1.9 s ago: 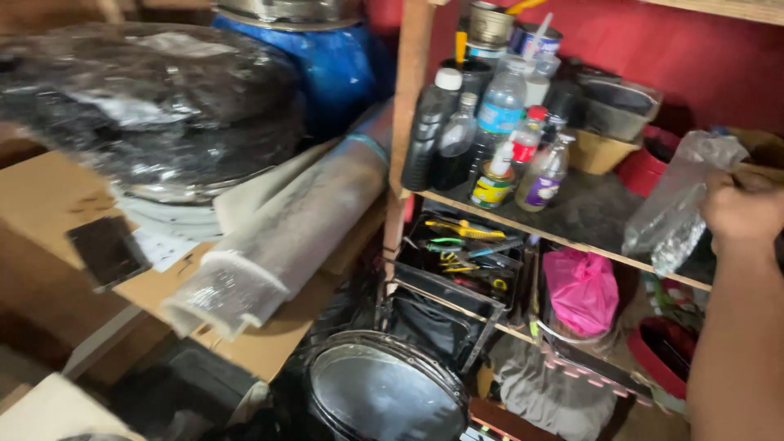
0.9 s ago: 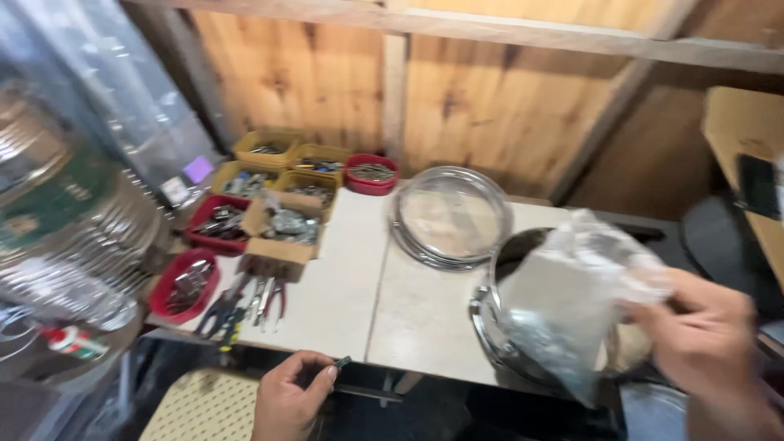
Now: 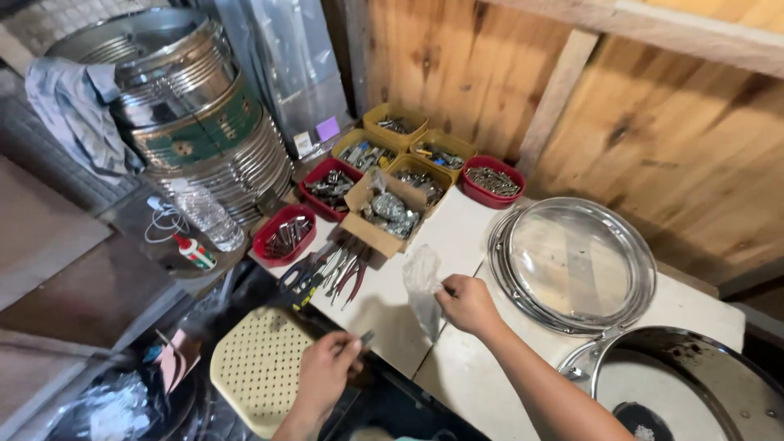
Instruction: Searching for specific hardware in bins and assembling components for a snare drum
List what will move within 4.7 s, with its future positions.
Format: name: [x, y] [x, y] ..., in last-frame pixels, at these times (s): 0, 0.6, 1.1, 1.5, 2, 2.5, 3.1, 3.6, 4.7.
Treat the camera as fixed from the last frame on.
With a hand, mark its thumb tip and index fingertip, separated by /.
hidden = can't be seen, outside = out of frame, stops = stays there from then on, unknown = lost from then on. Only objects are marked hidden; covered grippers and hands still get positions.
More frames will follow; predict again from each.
clear plastic bag of washers: [423, 294] [406, 311] [407, 308] [407, 308] [407, 308] [417, 314] [418, 334] [419, 335] [401, 340]
small flat metal bracket: [366, 338] [387, 301] [426, 329] [453, 347] [482, 368] hidden hidden hidden hidden
left hand: [358, 343]/[360, 342] [381, 306]/[380, 307] [440, 376]/[442, 379] [440, 374]/[442, 369] [376, 341]/[376, 333] [420, 309]/[417, 306] [428, 263]/[457, 246] [403, 305]/[392, 305] [404, 316]/[397, 329]
right hand: [439, 290]/[444, 299] [465, 303]/[461, 295] [486, 316]/[496, 303] [456, 382]/[455, 381] [484, 371]/[487, 366] [428, 355]/[429, 342] [415, 305]/[419, 302] [405, 294]/[404, 310] [412, 330]/[416, 336]

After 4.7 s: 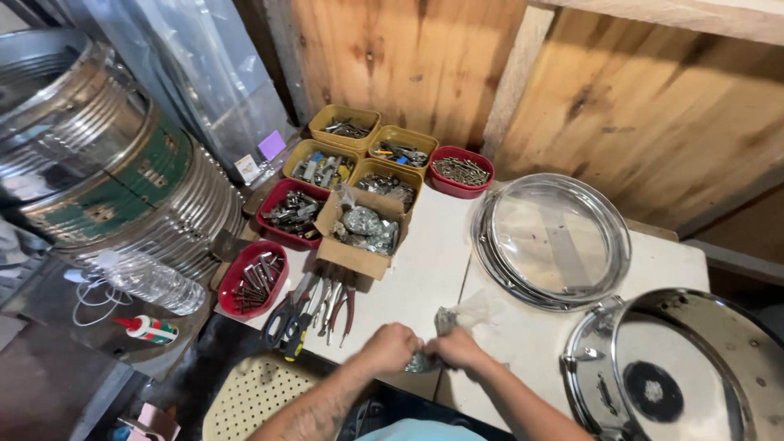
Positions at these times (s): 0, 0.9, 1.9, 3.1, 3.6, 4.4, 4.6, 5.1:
clear plastic bag of washers: [419, 361] [420, 368] [427, 360] [418, 365] [415, 366] [405, 333] [377, 263] [369, 223]
left hand: [420, 339]/[416, 354] [423, 377]/[423, 363] [426, 365]/[418, 358] [411, 355]/[413, 355] [409, 376]/[412, 362] [384, 327]/[392, 319] [363, 270]/[367, 262] [372, 235]/[368, 227]
right hand: [429, 349]/[435, 355] [428, 376]/[431, 384] [431, 358]/[426, 362] [422, 362]/[424, 370] [418, 358]/[421, 369] [472, 375]/[473, 382] [507, 415]/[506, 420] [515, 404]/[511, 407]

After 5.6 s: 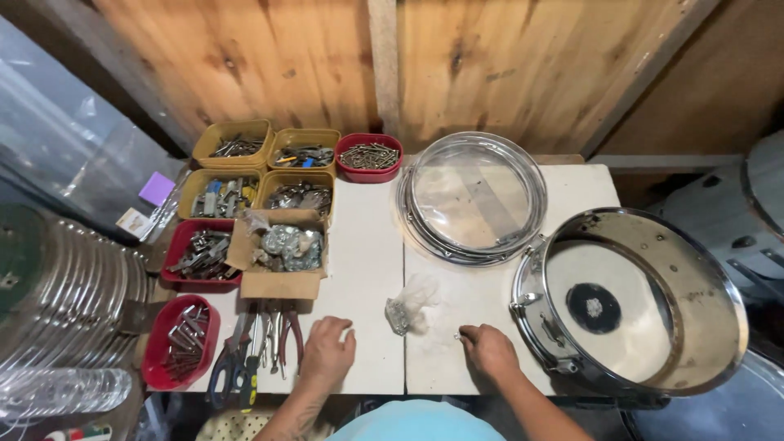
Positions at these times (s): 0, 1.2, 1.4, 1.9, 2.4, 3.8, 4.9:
clear plastic bag of screws: [404, 312] [400, 314] [399, 316] [386, 315] [395, 310] [403, 321] [416, 336]
small flat metal bracket: [458, 336] [372, 336] [358, 336] hidden hidden hidden [359, 342]
left hand: [351, 330]/[350, 322] [356, 350]/[358, 346] [357, 356]/[357, 356] [351, 305]/[365, 318] [365, 314]/[386, 295] [399, 333]/[394, 304] [407, 345]/[410, 312]
right hand: [462, 337]/[461, 331] [426, 303]/[418, 298] [419, 308]/[414, 306] [385, 321]/[381, 305] [436, 307]/[437, 294] [427, 321]/[407, 328] [433, 335]/[435, 336]

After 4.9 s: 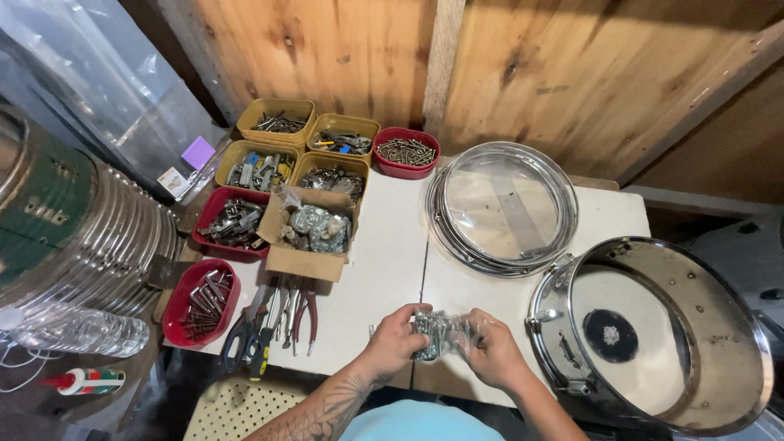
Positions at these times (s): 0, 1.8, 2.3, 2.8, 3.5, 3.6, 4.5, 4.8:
red oval tub of screws: [407, 153] [407, 153] [412, 145] [400, 184] [388, 255] stops
short silver screw: hidden [475, 302] [502, 324] [529, 345] [514, 351] [517, 353] [531, 360] [534, 354]
left hand: [427, 341]/[432, 310] [417, 271]/[418, 252] [437, 199]/[429, 163] [389, 226]/[396, 219] [382, 245]/[386, 241] [381, 242]/[385, 238] [377, 242]/[386, 243] [400, 234]/[401, 234]
right hand: [454, 336]/[456, 337] [468, 308]/[470, 307] unknown

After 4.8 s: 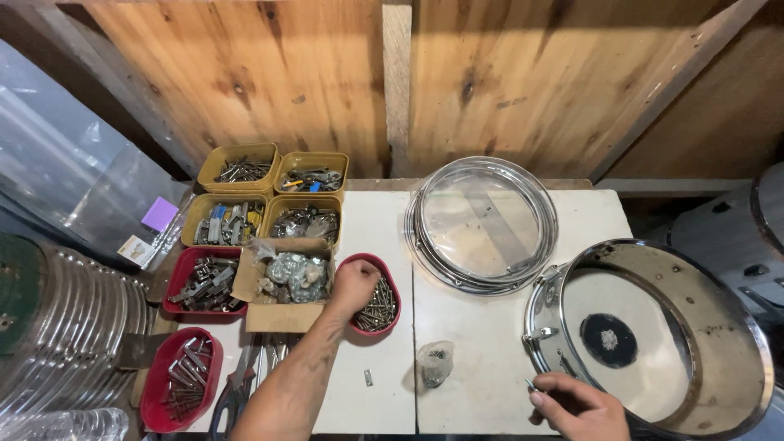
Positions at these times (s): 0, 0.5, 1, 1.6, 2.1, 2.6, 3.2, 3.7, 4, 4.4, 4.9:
short silver screw: [532, 387] [465, 372] [466, 379] [466, 386] [465, 387] [465, 385] [461, 381] [464, 388] [461, 392] [458, 393] [454, 385]
small metal threaded fastener: hidden [438, 348] [457, 370] [458, 378] [457, 380] [457, 380] [454, 378] [456, 379] [454, 381] stops
left hand: [378, 274]/[379, 272] [437, 353]/[435, 341] [459, 377]/[464, 367] [460, 387]/[463, 370] [457, 382]/[464, 373] [455, 388]/[461, 374] [453, 381]/[461, 369] [456, 385]/[460, 374] [453, 383]/[455, 376] [451, 387]/[454, 371] [449, 389]/[451, 374]
right hand: [532, 395]/[537, 387] [469, 380]/[469, 373] [472, 390]/[470, 385] [473, 392]/[469, 386] [471, 394]/[467, 391] [470, 392]/[464, 383] [466, 392]/[460, 381] [470, 396]/[465, 386] [468, 398]/[461, 387] [460, 398]/[458, 388] [458, 388]/[452, 381]

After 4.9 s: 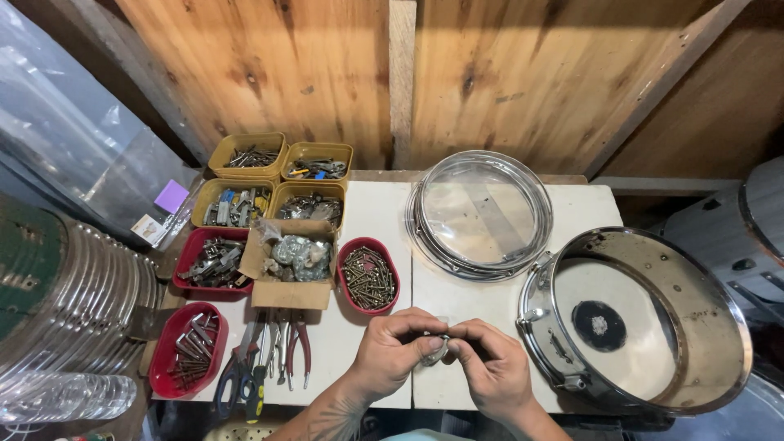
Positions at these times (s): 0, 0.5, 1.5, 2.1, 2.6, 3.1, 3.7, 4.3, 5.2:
short silver screw: [447, 338] [450, 337] [457, 341] [453, 342] [453, 370] [453, 370] [452, 373] [451, 380] [447, 379]
small metal threaded fastener: [442, 337] [444, 335] [451, 342] [446, 342] [448, 367] [448, 368] [447, 370] [446, 377] [440, 374]
left hand: [442, 342]/[445, 330] [445, 339]/[448, 327] [455, 347]/[456, 334] [456, 348]/[457, 341] [451, 369]/[450, 365] [446, 363]/[443, 362] [446, 369]/[442, 368] [448, 380]/[442, 375] [444, 379]/[438, 371]
right hand: [451, 340]/[445, 336] [453, 341]/[447, 332] [464, 336]/[450, 347] [461, 339]/[448, 353] [456, 362]/[446, 381] [453, 375]/[449, 371] [452, 380]/[450, 375] [452, 385]/[450, 382] [452, 388]/[450, 377]

